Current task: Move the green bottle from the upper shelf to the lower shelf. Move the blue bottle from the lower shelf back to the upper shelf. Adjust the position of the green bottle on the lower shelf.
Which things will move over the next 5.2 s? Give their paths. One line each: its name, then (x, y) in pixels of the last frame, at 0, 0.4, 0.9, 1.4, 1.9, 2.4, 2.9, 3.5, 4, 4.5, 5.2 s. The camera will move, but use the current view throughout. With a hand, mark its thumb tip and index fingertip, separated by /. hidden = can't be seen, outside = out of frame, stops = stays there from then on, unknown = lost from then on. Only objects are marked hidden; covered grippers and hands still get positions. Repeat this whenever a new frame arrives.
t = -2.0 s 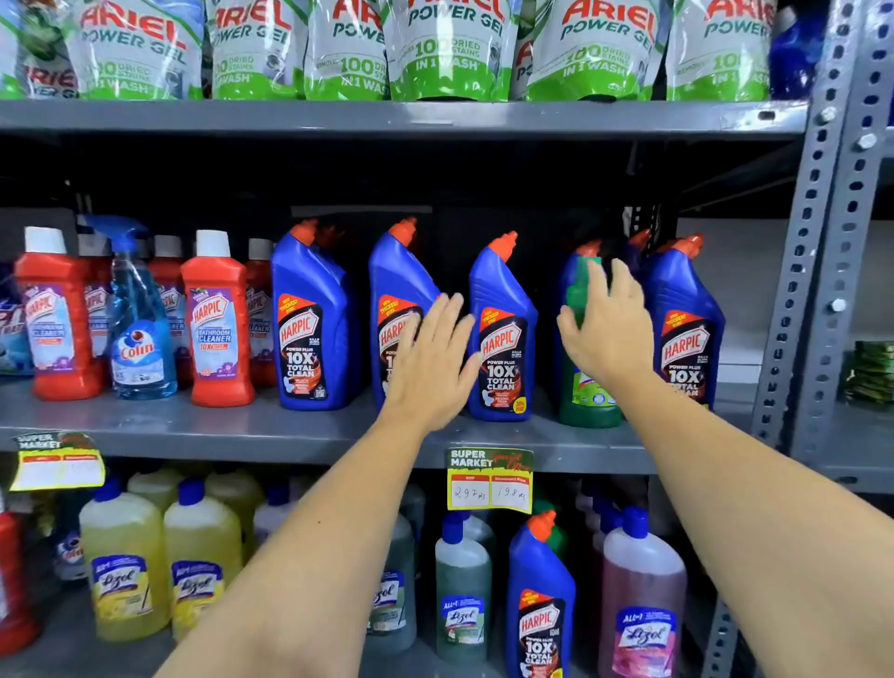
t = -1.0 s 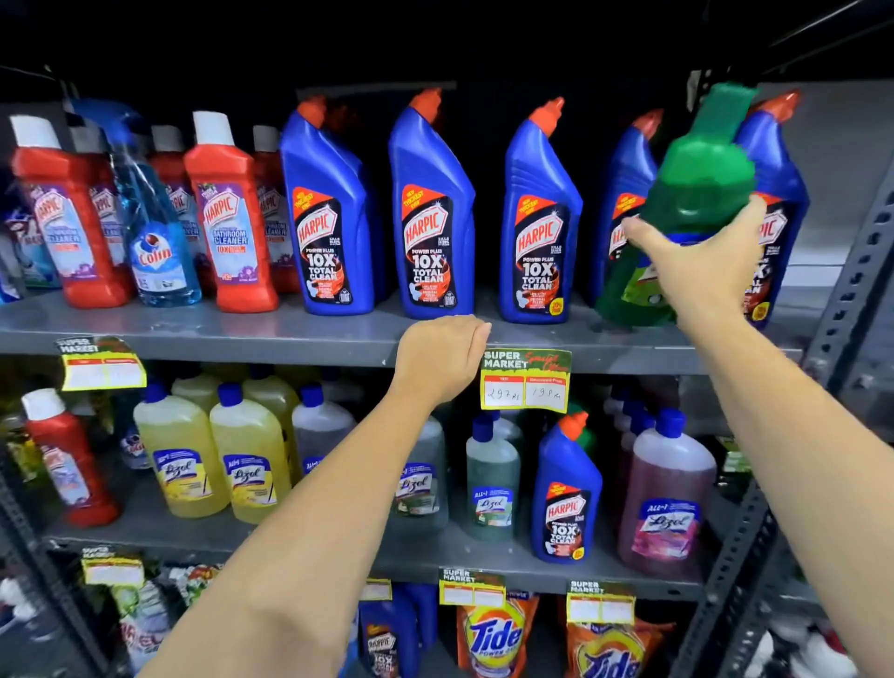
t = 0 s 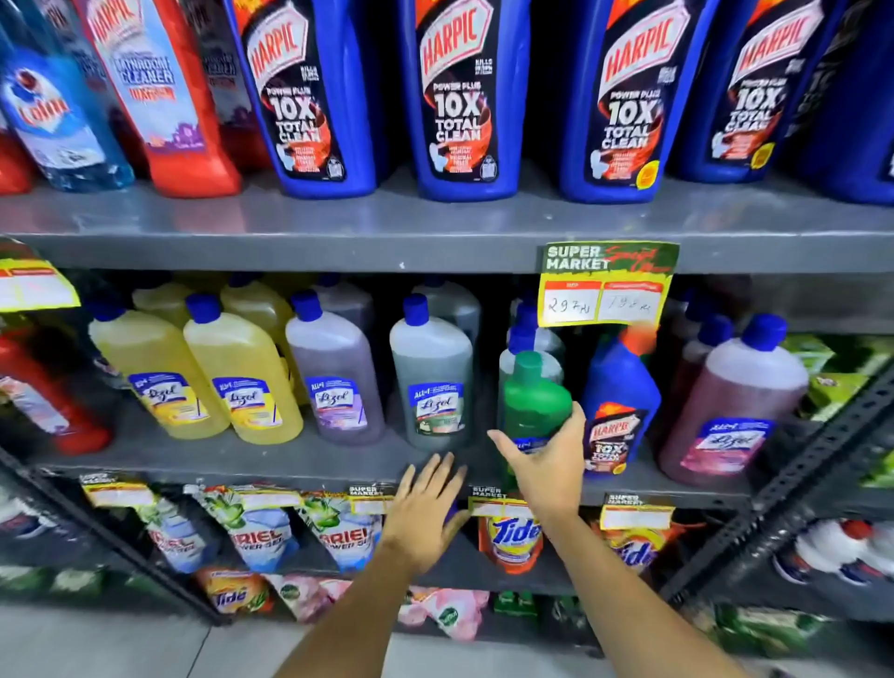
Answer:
blue Harpic toilet cleaner bottle: (617, 403) (617, 403) (630, 410) (723, 441) outside outside outside outside outside (817, 83) (817, 83)
left hand: (465, 500)/(454, 488) (465, 514)/(458, 475) (475, 513)/(464, 462) (491, 440)/(511, 401) (558, 227)/(532, 217) (556, 224)/(533, 214) (555, 220)/(536, 211) (557, 220)/(536, 211) (559, 219)/(535, 206) (475, 458)/(471, 422) (476, 503)/(465, 466)
right hand: (490, 429)/(552, 401) (532, 448)/(604, 432) (566, 434)/(660, 410) (610, 444)/(706, 420) (802, 144)/outside (717, 111)/(880, 55) (697, 160)/outside (697, 162)/(871, 63) (703, 148)/(882, 62) (567, 414)/(618, 377) (491, 445)/(561, 413)

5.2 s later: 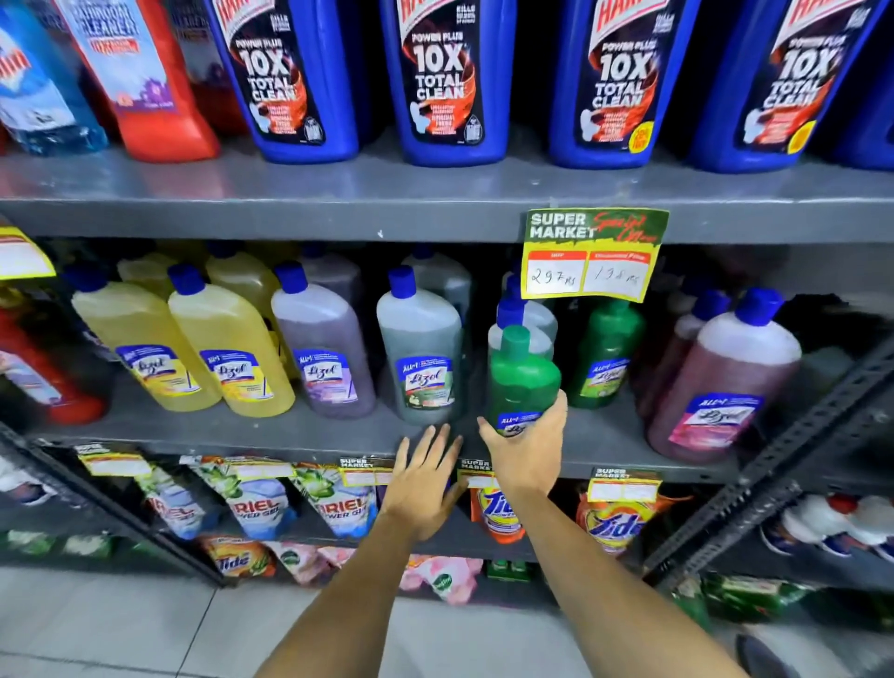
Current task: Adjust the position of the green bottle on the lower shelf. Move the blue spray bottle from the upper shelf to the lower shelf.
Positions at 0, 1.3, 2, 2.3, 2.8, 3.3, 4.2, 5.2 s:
green Lizol bottle: (521, 393) (608, 378) (622, 389) (622, 389) hidden hidden hidden hidden
blue Colin spray bottle: (25, 70) (25, 70) (25, 70) (25, 70) (25, 70) (25, 70) outside (18, 351)
left hand: (465, 475)/(455, 439) (462, 480)/(452, 443) (446, 456)/(435, 413) (287, 372)/(262, 317) outside outside outside (91, 443)/(122, 410)
right hand: (479, 418)/(550, 387) (559, 407)/(640, 388) (525, 428)/(541, 387) (304, 312)/(292, 227) outside outside outside (20, 394)/(69, 343)

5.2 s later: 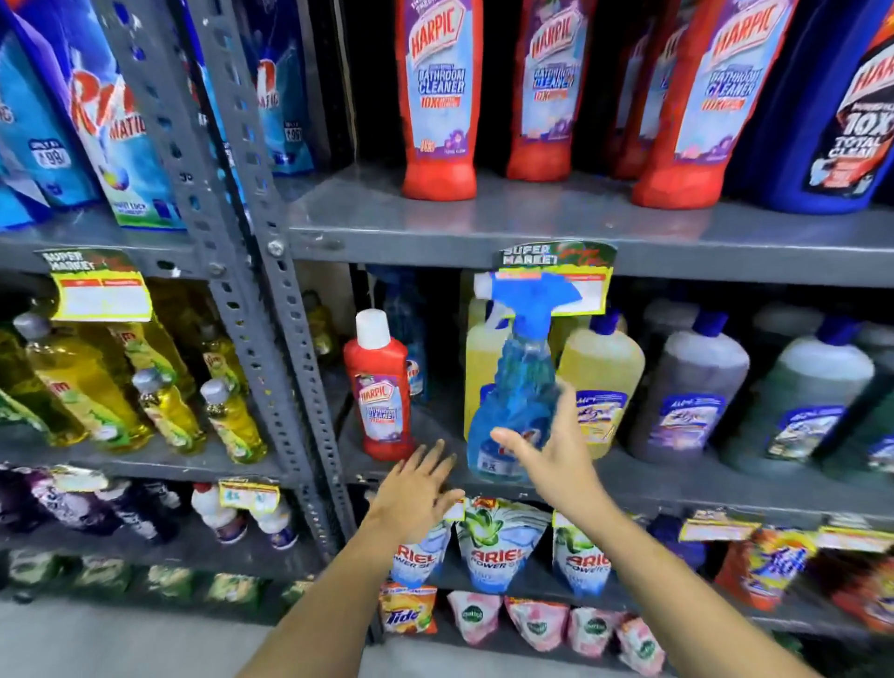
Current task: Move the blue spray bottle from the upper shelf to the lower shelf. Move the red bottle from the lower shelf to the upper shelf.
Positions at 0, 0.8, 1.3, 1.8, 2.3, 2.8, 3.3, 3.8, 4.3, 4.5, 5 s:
blue Colin spray bottle: (518, 389) (515, 402) stops
red Harpic bathroom cleaner bottle: (380, 391) (380, 391) (382, 387) (383, 368) (556, 11) (531, 49) (543, 53) (562, 54) (560, 54) (561, 54) (557, 71)
left hand: (465, 485)/(451, 449) (456, 494)/(449, 455) (453, 501)/(444, 461) (432, 495)/(426, 450) (418, 273)/(406, 218) (456, 244)/(438, 221) (455, 242)/(437, 218) (456, 243)/(438, 220) (457, 242)/(438, 218) (455, 242)/(437, 217) (407, 381)/(404, 338)
right hand: (492, 433)/(530, 382) (499, 432)/(536, 395) (361, 413)/(399, 361) (378, 390)/(392, 357) (529, 61)/(560, 13) (511, 58)/(534, 30) (507, 191)/(563, 132) (533, 187)/(569, 122) (537, 187)/(563, 137) (533, 187)/(562, 137) (603, 313)/(609, 304)

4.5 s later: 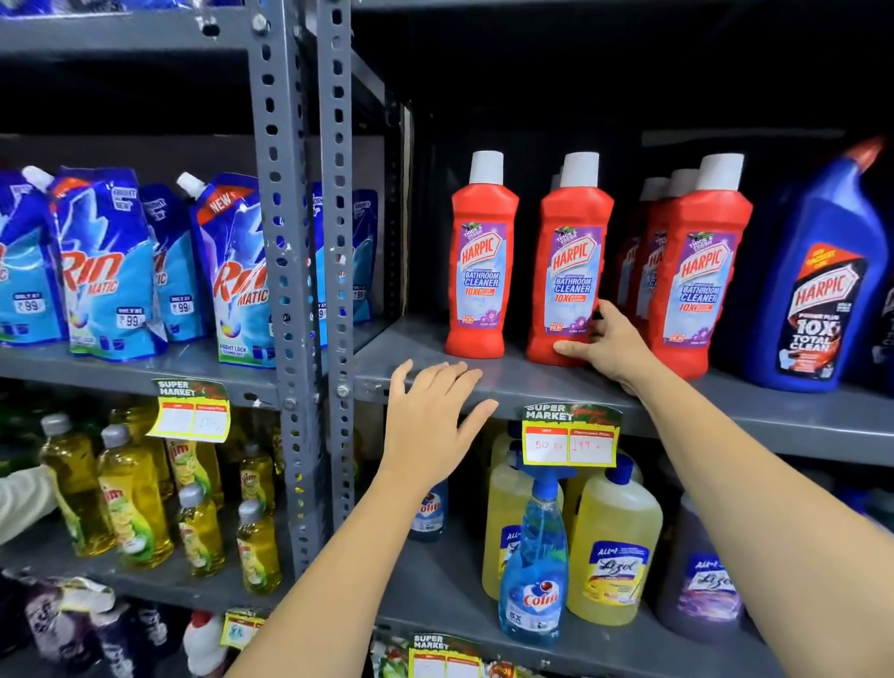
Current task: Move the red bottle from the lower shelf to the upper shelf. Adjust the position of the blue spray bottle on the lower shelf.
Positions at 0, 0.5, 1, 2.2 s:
blue Colin spray bottle: (536, 559) (536, 559) (536, 548) (429, 508)
red Harpic bathroom cleaner bottle: (570, 264) (567, 282) stops
left hand: (488, 397)/(473, 374) (436, 517)/(436, 475) (416, 641)/(419, 618) (412, 641)/(412, 606)
right hand: (551, 352)/(573, 315) (614, 468)/(618, 461) (527, 568)/(551, 538) (419, 556)/(444, 512)

